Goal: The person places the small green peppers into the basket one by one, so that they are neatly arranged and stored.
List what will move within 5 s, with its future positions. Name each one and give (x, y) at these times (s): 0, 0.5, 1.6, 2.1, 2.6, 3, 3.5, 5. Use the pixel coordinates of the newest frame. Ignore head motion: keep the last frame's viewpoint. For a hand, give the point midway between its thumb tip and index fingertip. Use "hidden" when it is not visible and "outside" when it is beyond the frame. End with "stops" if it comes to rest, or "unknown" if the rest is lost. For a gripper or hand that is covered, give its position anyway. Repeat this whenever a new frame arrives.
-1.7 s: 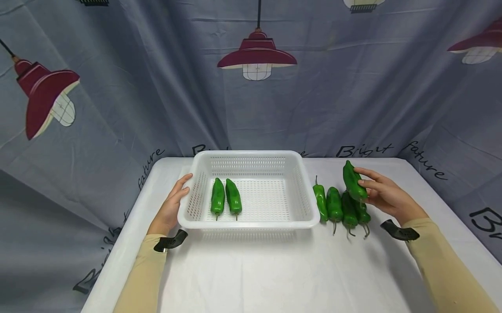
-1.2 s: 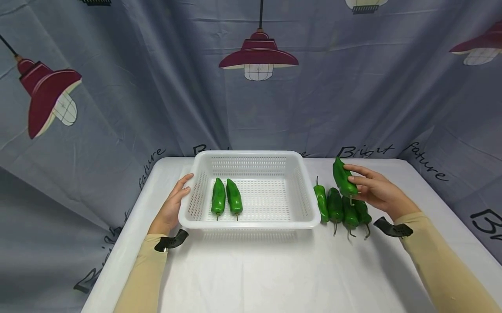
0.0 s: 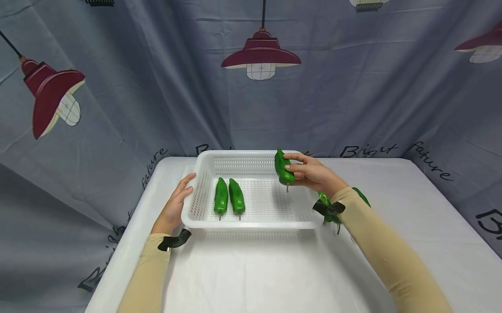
green pepper: (283, 168) (265, 172) (252, 185) (250, 189) (251, 192) (251, 193) (250, 198) (249, 198)
right hand: (290, 162) (270, 167) (254, 181) (253, 185) (253, 189) (252, 190) (254, 194) (292, 177)

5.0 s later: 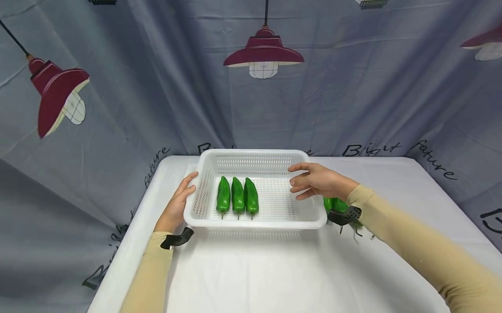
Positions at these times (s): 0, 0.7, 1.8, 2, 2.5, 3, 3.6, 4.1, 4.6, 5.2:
green pepper: (366, 204) (366, 204) (366, 204) (366, 204) (366, 204) (366, 205) (367, 204) (369, 205) (370, 203) (361, 195)
right hand: (295, 176) (370, 179) (380, 197) (376, 197) (373, 199) (374, 198) (379, 196) (375, 197) (375, 195) (367, 188)

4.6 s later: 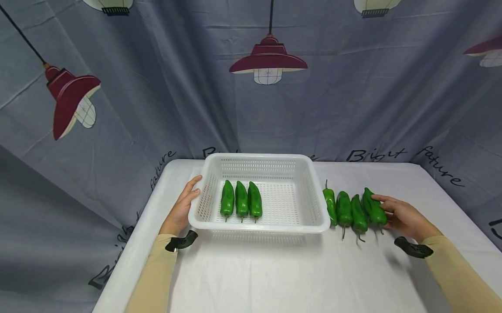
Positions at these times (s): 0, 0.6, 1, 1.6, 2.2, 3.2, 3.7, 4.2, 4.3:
green pepper: (373, 208) (364, 200) (355, 192) (333, 179) (300, 181) (272, 182) (268, 192) stops
right hand: (379, 200) (371, 193) (364, 185) (339, 172) (306, 174) (275, 176) (269, 187) (267, 191) (268, 192)

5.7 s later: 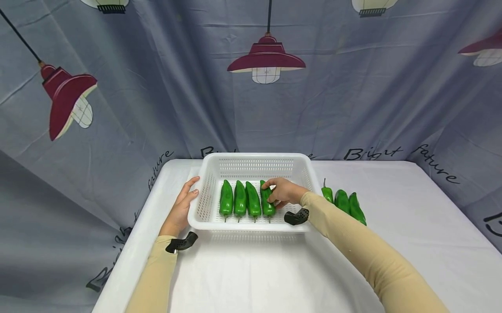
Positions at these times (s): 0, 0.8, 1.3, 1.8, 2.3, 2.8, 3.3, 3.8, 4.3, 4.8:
right hand: (270, 196) (272, 193) (293, 181) (332, 173) (370, 180) (378, 196) (372, 201) (365, 202) (361, 205) (364, 203)

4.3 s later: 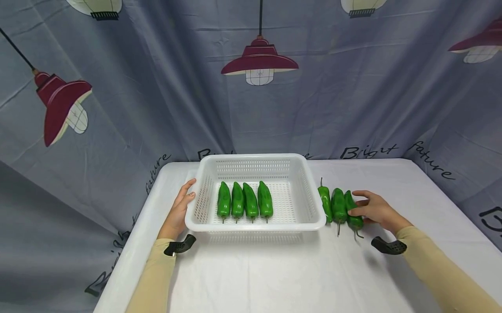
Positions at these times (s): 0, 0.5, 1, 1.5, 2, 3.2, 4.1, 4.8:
green pepper with long stem: (354, 211) (355, 210) (357, 210) (360, 210) (360, 210) (349, 187) (296, 178) (280, 184)
right hand: (358, 203) (361, 201) (364, 200) (365, 201) (364, 199) (351, 177) (297, 169) (280, 176)

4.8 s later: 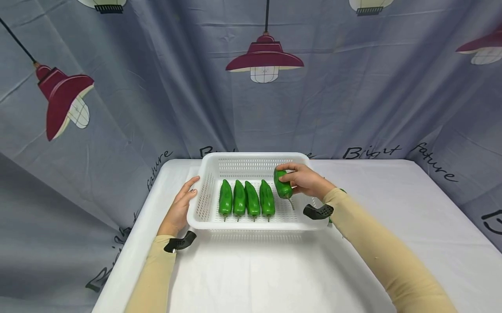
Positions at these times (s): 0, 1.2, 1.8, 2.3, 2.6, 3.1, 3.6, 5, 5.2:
green pepper with long stem: (282, 183) (282, 195) (281, 200) stops
right hand: (283, 175) (283, 189) (284, 193) (285, 192) (285, 191) (286, 186) (311, 179) (366, 198) (364, 199)

